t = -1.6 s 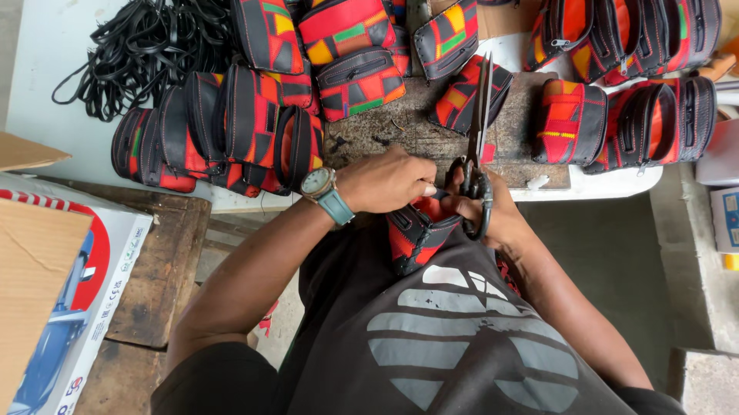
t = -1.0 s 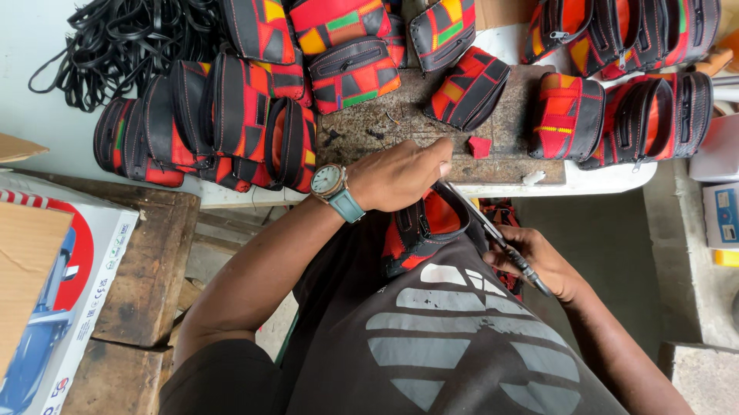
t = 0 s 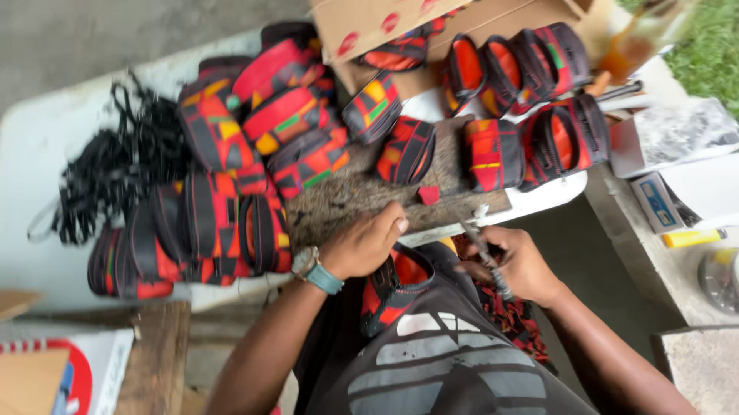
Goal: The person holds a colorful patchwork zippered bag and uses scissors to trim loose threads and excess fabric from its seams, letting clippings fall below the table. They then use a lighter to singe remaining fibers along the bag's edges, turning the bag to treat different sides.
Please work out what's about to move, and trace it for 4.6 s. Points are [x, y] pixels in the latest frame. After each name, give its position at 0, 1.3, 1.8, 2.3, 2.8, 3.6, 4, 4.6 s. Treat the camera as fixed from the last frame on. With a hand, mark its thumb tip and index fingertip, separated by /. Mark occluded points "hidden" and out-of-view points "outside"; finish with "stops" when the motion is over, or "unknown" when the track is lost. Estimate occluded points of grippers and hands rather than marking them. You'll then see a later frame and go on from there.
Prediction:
large metal scissors: [483, 256] [441, 240] [401, 245] [438, 257] [402, 241] [478, 265] [472, 273] [464, 276]
patchwork zippered pouch: [394, 286] [401, 273] [403, 276] [414, 300] [408, 273] [408, 243] [407, 258] [403, 271]
left hand: [403, 223]/[396, 219] [385, 241]/[388, 243] [409, 227]/[398, 234] [399, 278]/[398, 282] [402, 230]/[408, 242] [396, 208]/[396, 211] [398, 220]/[400, 230] [402, 236]/[398, 247]
right hand: [461, 269]/[476, 257] [423, 254]/[436, 242] [421, 256]/[425, 229] [425, 292]/[429, 269] [407, 256]/[414, 237] [471, 286]/[482, 271] [470, 299]/[488, 298] [463, 299]/[464, 285]

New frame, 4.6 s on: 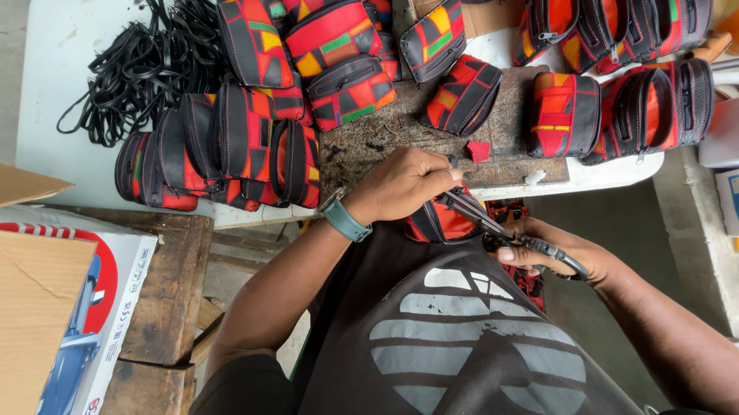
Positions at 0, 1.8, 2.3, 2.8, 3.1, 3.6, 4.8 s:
large metal scissors: [503, 233] [648, 181] [712, 67] outside outside outside [467, 166]
patchwork zippered pouch: [441, 217] hidden [619, 90] [709, 53] stops
patchwork zippered pouch: [462, 96] [462, 96] [462, 96] [462, 96] [481, 89] [454, 88] [425, 201]
left hand: [458, 176]/[447, 189] [293, 113]/[270, 12] [694, 69]/[666, 14] [416, 40]/[414, 39] [495, 112]/[487, 62] [464, 65]/[464, 54] [415, 187]/[440, 154]
right hand: [501, 254]/[499, 242] [621, 198]/[624, 223] [636, 109]/[675, 106] outside outside outside [449, 189]/[462, 174]

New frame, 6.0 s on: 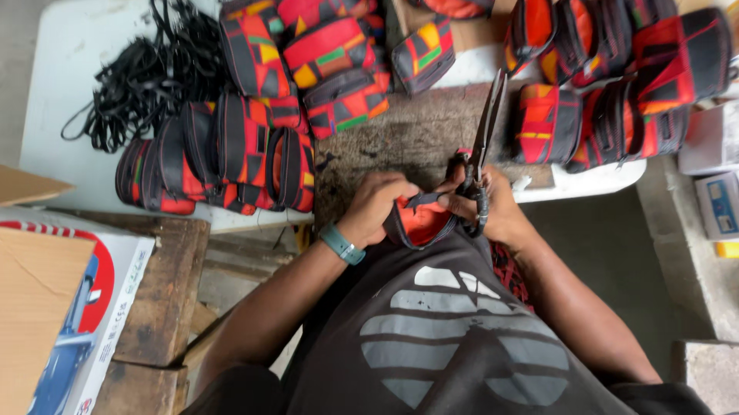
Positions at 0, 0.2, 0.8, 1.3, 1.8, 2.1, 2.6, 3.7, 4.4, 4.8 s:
large metal scissors: [477, 161] [445, 187] [423, 209] [524, 257] [510, 253] [502, 251] [496, 251] [496, 259] [486, 252] [482, 250]
patchwork zippered pouch: [420, 220] [426, 221] [420, 233] [439, 226] [442, 224] [441, 225] [438, 223] stops
left hand: [411, 188]/[411, 199] [420, 184]/[422, 195] [424, 195]/[431, 205] [432, 186]/[442, 196] [452, 184]/[458, 192] [453, 186]/[454, 197] stops
right hand: [443, 201]/[456, 185] [446, 206]/[460, 187] [434, 209]/[447, 200] [527, 286]/[529, 271] [502, 276]/[515, 284] [489, 270]/[513, 275] [487, 273]/[501, 279] [491, 275]/[498, 269] [477, 269]/[499, 285] [474, 271]/[500, 285]

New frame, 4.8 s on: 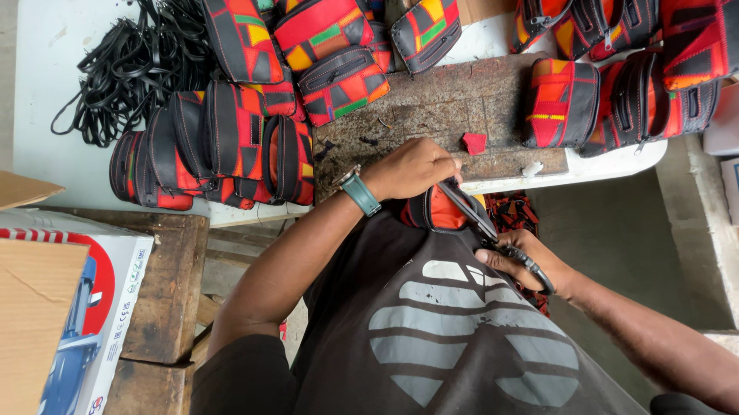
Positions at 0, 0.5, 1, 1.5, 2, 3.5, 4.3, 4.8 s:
large metal scissors: [490, 234] [592, 209] [464, 209] [470, 152] [483, 134] [516, 230] [515, 227] [523, 200]
patchwork zippered pouch: [439, 207] [476, 210] [422, 235] [435, 169] [432, 194] [438, 222] [440, 227] [436, 219]
left hand: [457, 165]/[454, 178] [485, 251]/[502, 223] [439, 212]/[439, 144] [430, 167]/[448, 113] [422, 163]/[443, 154] [463, 174]/[456, 151] [458, 172]/[467, 150] [450, 158]/[437, 149]
right hand: [481, 256]/[508, 270] [546, 238]/[565, 246] [453, 256]/[462, 213] [446, 184]/[463, 181] [455, 175]/[467, 156] [512, 259]/[516, 252] [504, 245]/[512, 242] [488, 241]/[503, 220]

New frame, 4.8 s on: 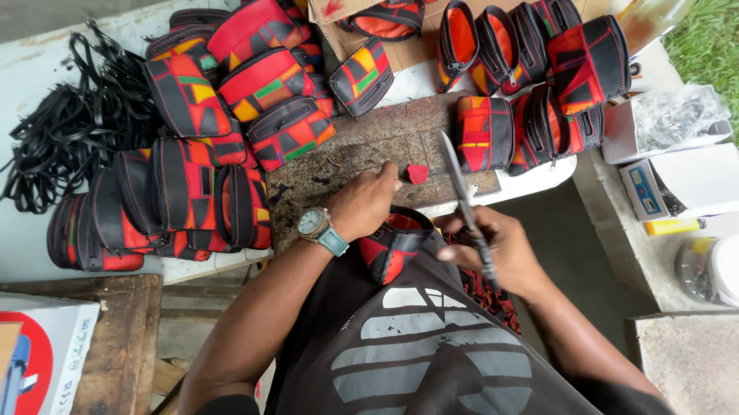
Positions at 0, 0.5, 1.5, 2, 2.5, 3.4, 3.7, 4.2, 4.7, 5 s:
large metal scissors: [468, 216] [361, 216] [630, 56] [485, 87] [407, 130] [433, 164] [454, 180] [448, 183] [450, 186] [458, 188]
patchwork zippered pouch: [394, 243] [363, 253] [548, 64] stops
patchwork zippered pouch with green stripe: [361, 77] [361, 77] [369, 87] [381, 104] [386, 202] [387, 244] [386, 249] [391, 258] [393, 263] [395, 265]
left hand: [399, 185]/[387, 178] [366, 184]/[356, 185] [342, 66]/[337, 73] [336, 107]/[337, 112] [400, 196]/[384, 142] [398, 201]/[391, 194] [405, 197]/[396, 194] [418, 200]/[409, 192] [399, 232]/[398, 225] [411, 229]/[404, 221]
right hand: [444, 258]/[454, 236] [366, 270]/[386, 231] [594, 73]/[630, 70] [447, 107]/[471, 96] [397, 167]/[406, 147] [413, 206]/[422, 184] [429, 212]/[443, 210] [417, 220]/[430, 204] [419, 233]/[433, 213] [428, 234]/[439, 218]

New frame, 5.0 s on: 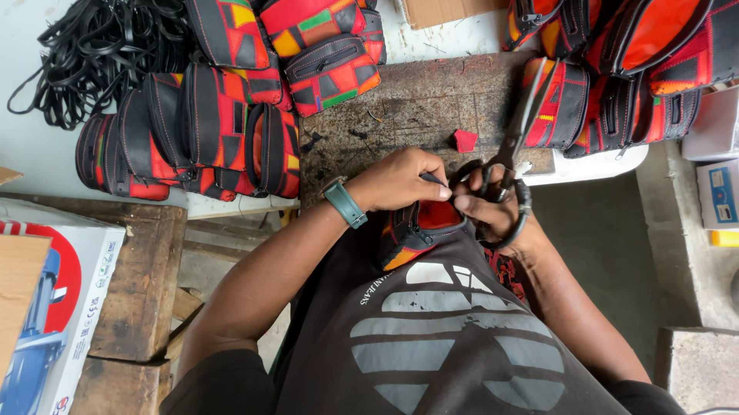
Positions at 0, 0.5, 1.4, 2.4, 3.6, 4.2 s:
large metal scissors: [506, 159] [511, 144] [506, 151] [500, 208] [500, 212] [424, 159]
patchwork zippered pouch with green stripe: [421, 231] [420, 233] [419, 234] [408, 211] [395, 205] [394, 185]
left hand: [446, 196]/[440, 187] [452, 199]/[441, 189] [455, 193]/[446, 190] [451, 169]/[447, 166] [442, 178]/[438, 177] [409, 145]/[412, 119]
right hand: [463, 204]/[478, 189] [466, 189]/[486, 176] [466, 194]/[484, 175] [480, 235]/[490, 238] [472, 221]/[488, 230] [426, 178]/[435, 165]

